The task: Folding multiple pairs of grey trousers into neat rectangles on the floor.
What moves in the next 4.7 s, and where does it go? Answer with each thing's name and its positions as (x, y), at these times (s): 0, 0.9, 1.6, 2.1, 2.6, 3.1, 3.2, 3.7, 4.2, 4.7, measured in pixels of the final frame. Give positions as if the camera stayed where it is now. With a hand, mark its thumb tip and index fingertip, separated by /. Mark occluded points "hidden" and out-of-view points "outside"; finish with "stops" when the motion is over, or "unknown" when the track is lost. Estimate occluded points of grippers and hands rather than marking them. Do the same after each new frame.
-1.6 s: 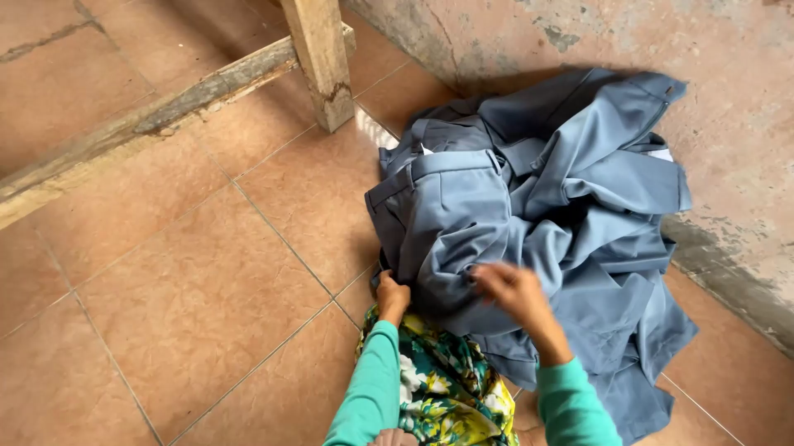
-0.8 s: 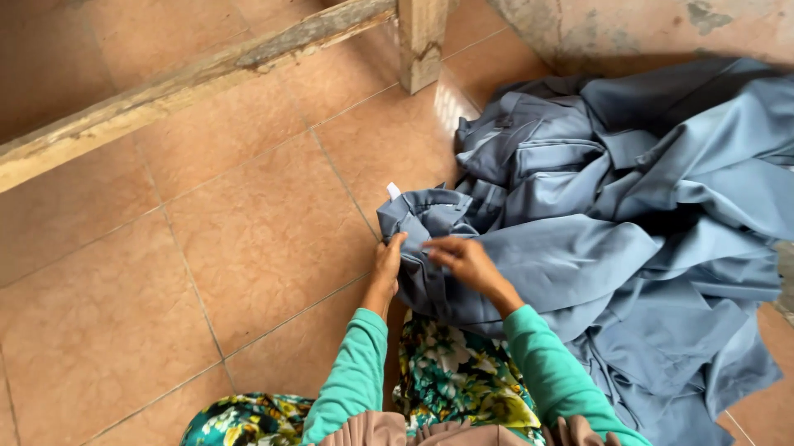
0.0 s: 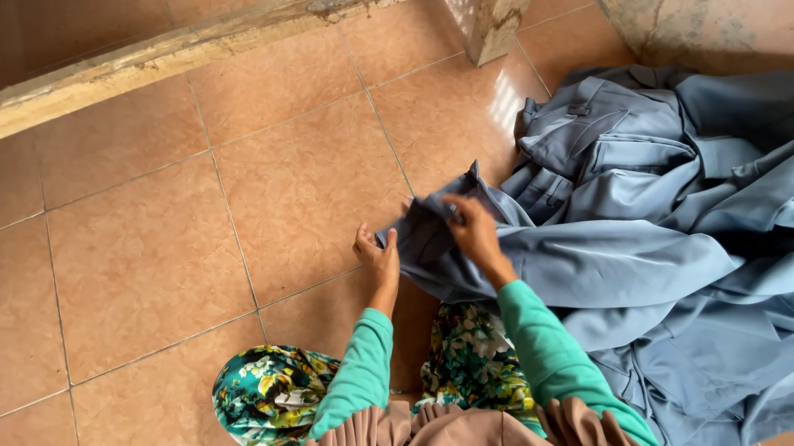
blue-grey trousers: (552, 263) (559, 264) (524, 278) (507, 271) (453, 218) (401, 233) (382, 242) (333, 268) (339, 263) (330, 274)
left hand: (392, 231)/(364, 225) (418, 238)/(405, 193) (394, 230)/(393, 215) (352, 209)/(354, 194) (310, 237)/(310, 241) (266, 280)/(263, 283) (241, 287)/(235, 290) (233, 343)/(210, 328) (292, 280)/(313, 283) (205, 313)/(223, 307)
right hand: (447, 222)/(443, 198) (453, 215)/(440, 214) (475, 251)/(469, 231) (495, 247)/(505, 240) (457, 241)/(459, 228) (403, 254)/(404, 254) (392, 265)/(390, 264) (365, 262)/(362, 261) (397, 294)/(380, 279) (417, 277)/(410, 272)

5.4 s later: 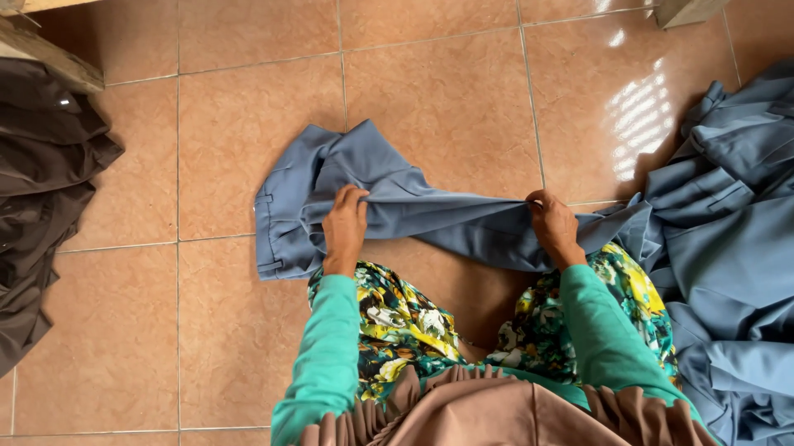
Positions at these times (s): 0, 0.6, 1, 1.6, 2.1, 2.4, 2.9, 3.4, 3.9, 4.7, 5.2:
blue-grey trousers: (416, 213) (426, 184) (433, 173) (432, 177) (430, 180) (435, 185) (428, 191) (429, 179) (409, 150) (378, 188) (386, 190)
left hand: (365, 205)/(367, 198) (390, 226)/(393, 217) (398, 231)/(394, 221) (403, 224)/(413, 218) (428, 216)/(440, 224) (414, 170)/(422, 180) (431, 239)/(442, 257) (434, 194)/(435, 200) (297, 139)/(283, 142) (372, 226)/(375, 214) (370, 237)/(371, 224)
right hand: (529, 206)/(527, 200) (576, 193)/(578, 182) (603, 181)/(609, 170) (627, 178)/(626, 169) (636, 187)/(637, 176) (639, 184)/(640, 173) (630, 194)/(627, 181) (598, 204)/(613, 179) (587, 160)/(581, 150) (513, 211)/(527, 201) (524, 215)/(533, 219)

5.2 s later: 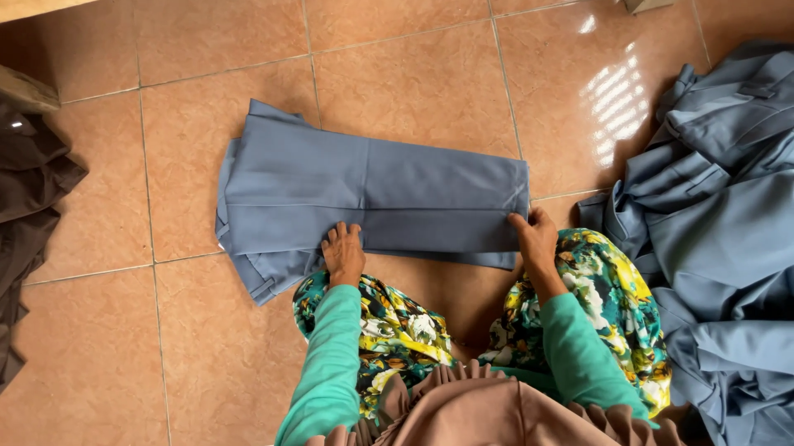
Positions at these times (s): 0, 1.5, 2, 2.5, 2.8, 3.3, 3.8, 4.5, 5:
blue-grey trousers: (368, 198) (396, 191) (396, 192) (396, 189) (399, 189) (387, 187) (450, 185) (395, 192) (403, 202)
left hand: (356, 246)/(356, 233) (379, 179)/(368, 156) (372, 154)/(371, 136) (369, 135)/(364, 134) (383, 150)/(379, 134) (418, 197)/(403, 176) (506, 198)/(494, 178) (468, 157)/(490, 163) (405, 171)/(396, 163)
right hand: (509, 215)/(519, 218) (509, 179)/(522, 158) (486, 173)/(489, 153) (487, 172)/(489, 152) (545, 170)/(549, 151) (536, 197)/(552, 195) (647, 141)/(648, 121) (481, 166)/(491, 139) (468, 172)/(463, 161)

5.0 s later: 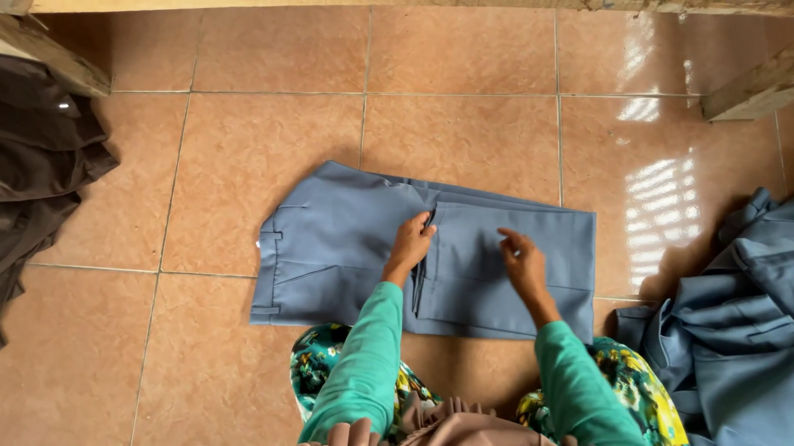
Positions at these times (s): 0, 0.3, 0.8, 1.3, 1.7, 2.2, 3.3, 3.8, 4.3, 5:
blue-grey trousers: (428, 258) (423, 255) (423, 253) (429, 251) (421, 253) (427, 264) (415, 246) (416, 249) (426, 249) (484, 259)
left hand: (436, 226)/(429, 214) (415, 192)/(415, 189) (420, 182)/(414, 176) (288, 206)/(266, 208) (313, 228)/(293, 223) (350, 276)/(339, 251) (279, 243)/(240, 231) (437, 264)/(434, 245) (429, 263)/(427, 246) (536, 276)/(537, 268)
right hand: (504, 243)/(501, 230) (530, 215)/(522, 206) (531, 215)/(535, 207) (534, 217)/(535, 205) (391, 205)/(387, 193) (356, 239)/(367, 197) (468, 269)/(483, 246) (583, 266)/(602, 257) (606, 270)/(611, 270) (555, 247)/(574, 235)

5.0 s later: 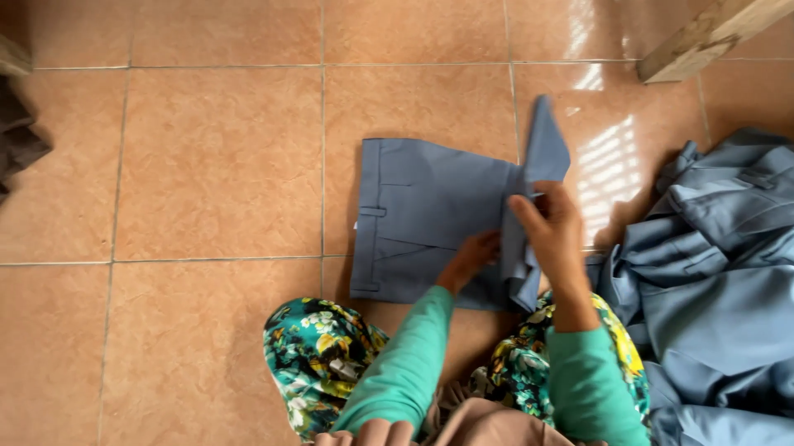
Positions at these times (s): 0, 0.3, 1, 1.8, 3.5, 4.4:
left hand: (502, 238)/(503, 231) (393, 208)/(379, 222) (380, 263)/(381, 261) (391, 248)/(381, 223) (369, 215)/(359, 224) (376, 266)/(360, 250)
right hand: (517, 199)/(534, 187) (416, 235)/(414, 224) (367, 234)/(400, 202) (457, 243)/(456, 220) (447, 244)/(454, 224) (498, 267)/(505, 248)

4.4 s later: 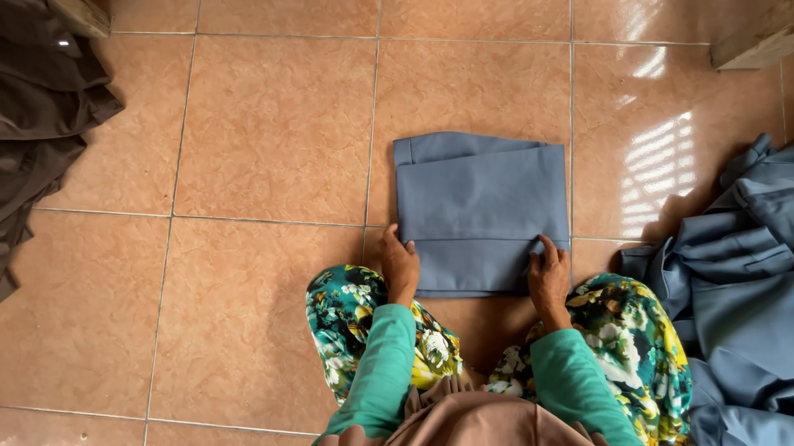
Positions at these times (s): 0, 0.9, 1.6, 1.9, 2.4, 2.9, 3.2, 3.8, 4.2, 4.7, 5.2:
blue-grey trousers: (481, 217) (475, 216) (473, 220) (477, 217) (473, 213) (472, 217) (471, 221) (479, 230) (432, 247) (447, 216) (451, 216)
left hand: (410, 244)/(396, 227) (446, 242)/(441, 217) (446, 241)/(442, 215) (445, 241)/(442, 215) (444, 243)/(441, 217) (443, 242)/(441, 216) (415, 245)/(391, 225) (443, 255)/(409, 252) (415, 266)/(404, 259) (467, 243)/(468, 250) (467, 277)/(446, 284)
right hand: (533, 255)/(542, 237) (465, 218)/(472, 192) (499, 178)/(503, 156) (529, 175)/(542, 164) (491, 204)/(503, 177) (504, 237)/(520, 214) (529, 261)/(555, 235) (491, 313)/(516, 262) (495, 311)/(480, 267) (486, 282)/(486, 277) (489, 283)/(487, 276)

